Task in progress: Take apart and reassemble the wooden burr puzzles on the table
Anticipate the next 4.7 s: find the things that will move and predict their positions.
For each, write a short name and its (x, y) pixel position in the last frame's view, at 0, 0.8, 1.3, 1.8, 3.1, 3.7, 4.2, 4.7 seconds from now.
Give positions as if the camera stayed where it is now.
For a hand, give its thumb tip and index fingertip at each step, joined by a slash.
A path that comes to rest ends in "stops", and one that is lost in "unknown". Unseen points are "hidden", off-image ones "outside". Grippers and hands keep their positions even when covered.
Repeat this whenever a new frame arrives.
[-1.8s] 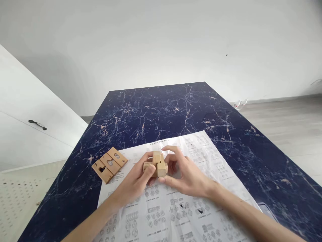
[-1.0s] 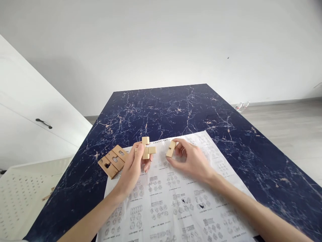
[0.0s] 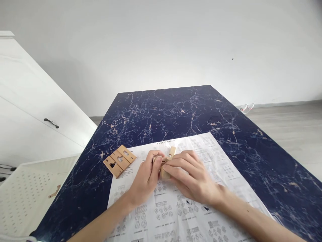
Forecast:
pale wooden block with narrow notch: (172, 153) (172, 153) (172, 153) (163, 161) (153, 157) (140, 149) (136, 155) (136, 155)
pale wooden block with wide notch: (166, 171) (159, 173) (178, 157) (168, 158) (158, 155) (144, 147) (140, 151) (141, 153)
pale notched wooden block marked 3: (159, 160) (153, 152) (158, 166) (160, 167) (148, 161) (139, 160) (132, 160) hidden
left hand: (161, 155)/(165, 160) (149, 144)/(153, 155) (161, 156)/(158, 160) (176, 180)/(168, 148) (162, 161)/(162, 151) (147, 149)/(144, 143) (145, 157)/(139, 142) (132, 168)/(119, 150)
right hand: (169, 172)/(162, 171) (167, 181)/(158, 181) (178, 148)/(176, 149) (171, 159)/(162, 151) (173, 159)/(168, 160) (173, 161)/(168, 163) stops

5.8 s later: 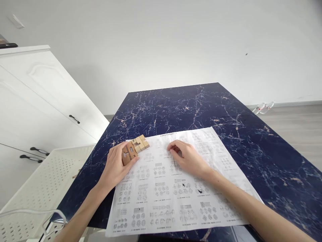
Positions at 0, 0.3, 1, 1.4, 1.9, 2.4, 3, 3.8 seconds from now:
flat slotted wooden plank marked 3: (125, 156) (120, 162) (117, 160) (120, 158) (120, 157) (119, 157) (118, 158) (117, 165)
flat wooden plank with side notch: (131, 151) (126, 156) (125, 156) (127, 154) (127, 154) (126, 154) (126, 155) (125, 159)
left hand: (137, 157)/(129, 143) (133, 163)/(123, 145) (122, 169)/(113, 151) (128, 165)/(119, 148) (128, 164)/(119, 148) (127, 164)/(119, 149) (127, 164)/(119, 148) (127, 167)/(118, 151)

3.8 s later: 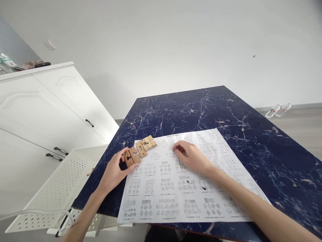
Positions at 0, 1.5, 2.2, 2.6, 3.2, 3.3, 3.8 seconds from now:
flat slotted wooden plank marked 3: (128, 159) (131, 158) (159, 166) (175, 154) (170, 151) (169, 148) (165, 144)
flat wooden plank with side notch: (135, 155) (135, 155) (163, 160) (179, 149) (170, 144) stops
flat slotted wooden plank marked 2: (141, 149) (140, 151) (170, 159) (185, 149) (184, 148) (183, 148) (182, 143)
left hand: (136, 163)/(128, 149) (144, 159)/(135, 144) (174, 174)/(168, 147) (192, 167)/(183, 136) (178, 163)/(174, 138) (176, 159)/(170, 135) (171, 149)/(168, 132)
right hand: (177, 151)/(174, 153) (178, 150)/(174, 153) (181, 142)/(179, 144) (190, 137)/(187, 138) (184, 143)/(186, 142) (184, 145)/(185, 142) (183, 147)/(180, 142)

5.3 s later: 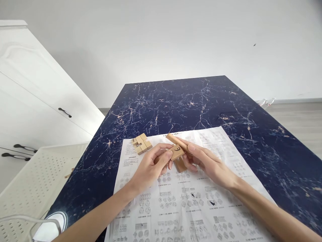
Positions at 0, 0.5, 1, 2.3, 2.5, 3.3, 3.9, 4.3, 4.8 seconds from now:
flat slotted wooden plank marked 3: (172, 153) (172, 151) (172, 152) (178, 151) (178, 150) (183, 152) (182, 153) (162, 137) (166, 138)
flat slotted wooden plank marked 2: (180, 143) (179, 144) (179, 145) (188, 141) (187, 140) (175, 151) (175, 153) (162, 140) (165, 141)
left hand: (172, 150)/(175, 151) (171, 150)/(176, 153) (172, 150)/(176, 153) (172, 152)/(176, 158) (172, 152)/(173, 164) (175, 153)/(178, 164) (175, 154)/(178, 163) (161, 142)/(162, 155) (165, 144)/(164, 158)
right hand: (188, 145)/(170, 140) (184, 156)/(175, 134) (183, 155)/(174, 135) (189, 148)/(178, 134) (189, 147)/(178, 133) (177, 159)/(191, 177) (175, 163)/(183, 179) (180, 152)/(184, 150) (178, 160)/(186, 161)

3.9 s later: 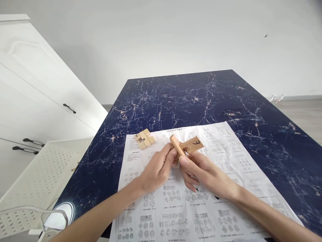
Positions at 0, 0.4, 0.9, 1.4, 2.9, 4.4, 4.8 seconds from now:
flat slotted wooden plank marked 3: (186, 148) (166, 132) (169, 132) (164, 132) (166, 141) (173, 156) (177, 145)
flat wooden plank with side notch: (182, 157) (182, 157) (184, 153) (190, 133) (189, 144) (180, 157) (182, 149)
flat slotted wooden plank marked 2: (178, 147) (165, 135) (168, 136) (165, 136) (171, 145) (181, 155) (185, 147)
left hand: (178, 149)/(181, 158) (164, 136)/(165, 149) (168, 138)/(167, 152) (174, 142)/(178, 140) (180, 148)/(183, 151) (177, 159)/(165, 171) (182, 156)/(180, 156)
right hand: (178, 157)/(187, 173) (183, 147)/(187, 145) (181, 155)/(189, 156) (194, 139)/(189, 137) (191, 149)/(189, 155) (183, 165)/(184, 186) (185, 158)/(184, 178)

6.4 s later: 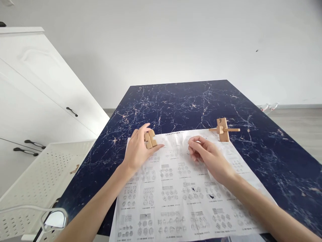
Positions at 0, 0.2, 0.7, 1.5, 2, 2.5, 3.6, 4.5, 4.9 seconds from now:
pale wooden block with narrow notch: (148, 140) (164, 154) (166, 161) stops
pale wooden block with wide notch: (153, 138) (170, 153) (173, 160) (177, 158) (172, 175) (175, 161) (163, 149) (153, 153) (161, 148)
pale notched wooden block marked 3: hidden hidden (160, 159) (159, 151) (169, 151) (183, 143) (182, 154) (184, 149) (178, 149)
left hand: (164, 146)/(152, 125) (182, 168)/(172, 137) (172, 182)/(173, 142) (164, 163)/(162, 142) (173, 167)/(172, 146) (170, 159)/(168, 156) (163, 147)/(171, 152) (157, 138)/(163, 150) (166, 152)/(171, 155)
right hand: (188, 140)/(191, 148) (182, 147)/(185, 153) (177, 158)/(179, 156) (174, 169)/(175, 150) (174, 203)/(164, 160) (170, 176)/(172, 148) (182, 154)/(177, 153) (185, 147)/(178, 147) (182, 152)/(175, 147)

